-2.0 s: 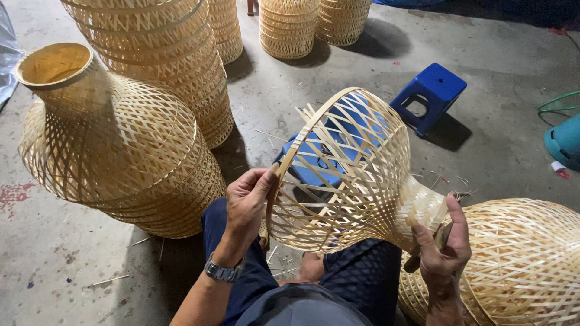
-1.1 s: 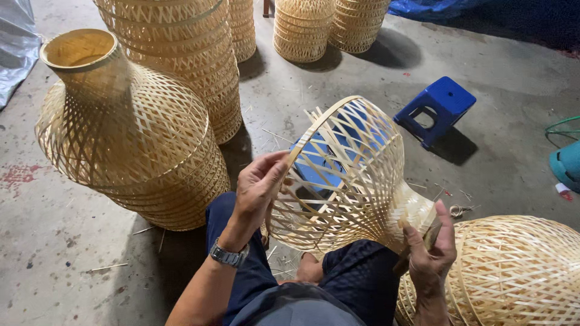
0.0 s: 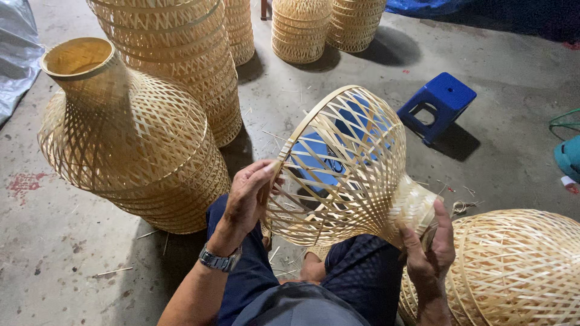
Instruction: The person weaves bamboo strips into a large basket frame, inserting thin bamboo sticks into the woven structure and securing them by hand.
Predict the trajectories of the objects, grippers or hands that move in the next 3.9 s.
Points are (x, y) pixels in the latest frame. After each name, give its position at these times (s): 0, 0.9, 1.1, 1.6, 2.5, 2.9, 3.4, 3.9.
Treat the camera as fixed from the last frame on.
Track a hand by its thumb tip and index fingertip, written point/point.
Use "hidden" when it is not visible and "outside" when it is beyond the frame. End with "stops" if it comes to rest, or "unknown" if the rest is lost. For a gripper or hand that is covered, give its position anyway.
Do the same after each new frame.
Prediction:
vase-shaped woven bamboo basket frame: (346, 177) (318, 141) (325, 143) (326, 145) (312, 146) (316, 151) (313, 165) (297, 175)
knife with wooden handle: (424, 238) (358, 218) (354, 218) (357, 222) (382, 195) (414, 203) (426, 201) (475, 175)
left hand: (272, 169)/(284, 163) (277, 166)/(277, 156) (277, 169)/(278, 158) (277, 172)/(279, 161) (253, 134)/(249, 110) (263, 111)/(268, 89) (276, 110)/(285, 91) (291, 123)/(299, 110)
right hand: (404, 228)/(434, 201) (319, 200)/(333, 160) (311, 196)/(327, 153) (311, 195)/(313, 162) (365, 187)/(357, 166) (354, 205)/(355, 155) (341, 203)/(325, 172) (366, 161)/(360, 152)

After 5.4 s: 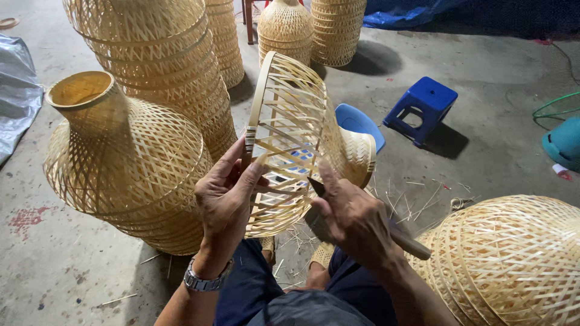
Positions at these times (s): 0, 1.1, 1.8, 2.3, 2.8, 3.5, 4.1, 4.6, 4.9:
vase-shaped woven bamboo basket frame: (299, 145) (299, 151) (303, 155) (295, 149) (295, 152) (288, 168) (296, 192) (300, 192) (310, 194)
knife with wooden handle: (369, 218) (357, 215) (361, 214) (351, 205) (352, 204) (381, 198) (372, 195) (393, 201) (397, 209)
left hand: (260, 165)/(248, 134) (258, 165)/(247, 135) (261, 165)/(252, 139) (248, 158)/(240, 132) (248, 154)/(243, 128) (244, 151)/(248, 129) (252, 155)/(260, 139) (251, 150)/(260, 133) (257, 151)/(266, 132)
right hand: (316, 202)/(329, 161) (299, 198)/(298, 161) (310, 199)/(295, 172) (319, 194)/(316, 169) (325, 193)/(323, 157) (320, 196)/(297, 179) (326, 208)/(301, 192) (337, 203)/(303, 195) (337, 205)/(312, 191)

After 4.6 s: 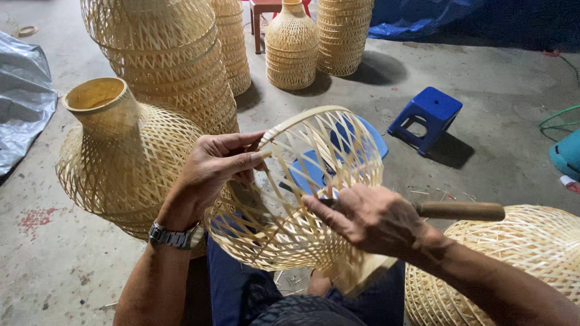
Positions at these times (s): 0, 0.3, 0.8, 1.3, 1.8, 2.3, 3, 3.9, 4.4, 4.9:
vase-shaped woven bamboo basket frame: (304, 195) (313, 197) (304, 213) (295, 153) (316, 164) (334, 161) (340, 154) (338, 153) (333, 156) (333, 168)
knife with wooden handle: (394, 205) (398, 212) (431, 195) (405, 247) (402, 206) (422, 188) (433, 191) (423, 195) (421, 208) (413, 231)
left hand: (256, 152)/(265, 136) (262, 153)/(271, 135) (279, 166)/(287, 151) (243, 152)/(240, 126) (244, 168)/(242, 149) (259, 177)/(261, 166) (271, 181)/(270, 165) (307, 186)/(303, 171) (267, 169)/(255, 151) (272, 179)/(270, 167)
right hand: (339, 206)/(306, 197) (339, 207)/(315, 193) (371, 173)/(362, 159) (407, 200)/(394, 200) (381, 184)/(379, 182) (399, 178)/(399, 175) (411, 182)/(412, 182) (404, 186)/(407, 189) (401, 194)/(402, 197) (398, 205)/(395, 203)

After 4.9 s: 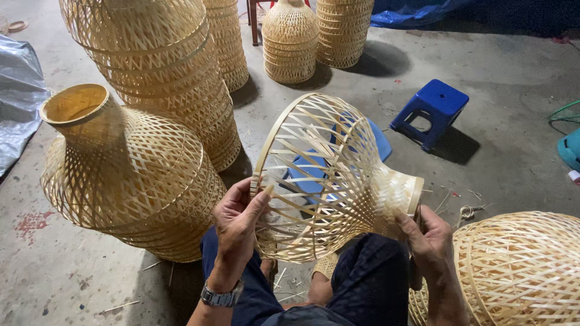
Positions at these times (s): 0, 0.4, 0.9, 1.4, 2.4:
vase-shaped woven bamboo basket frame: (331, 179) (332, 181) (336, 186) (334, 174) (333, 166)
knife with wooden handle: (416, 245) (418, 245) (421, 244) (423, 230) (423, 232)
left hand: (265, 194)/(264, 180) (269, 196)/(268, 182) (262, 189)/(268, 182) (253, 184)/(264, 175) (257, 189)/(259, 171)
right hand: (400, 217)/(397, 213) (399, 216)/(397, 211) (399, 216)/(396, 212) (400, 197)/(397, 194) (401, 214)/(406, 224)

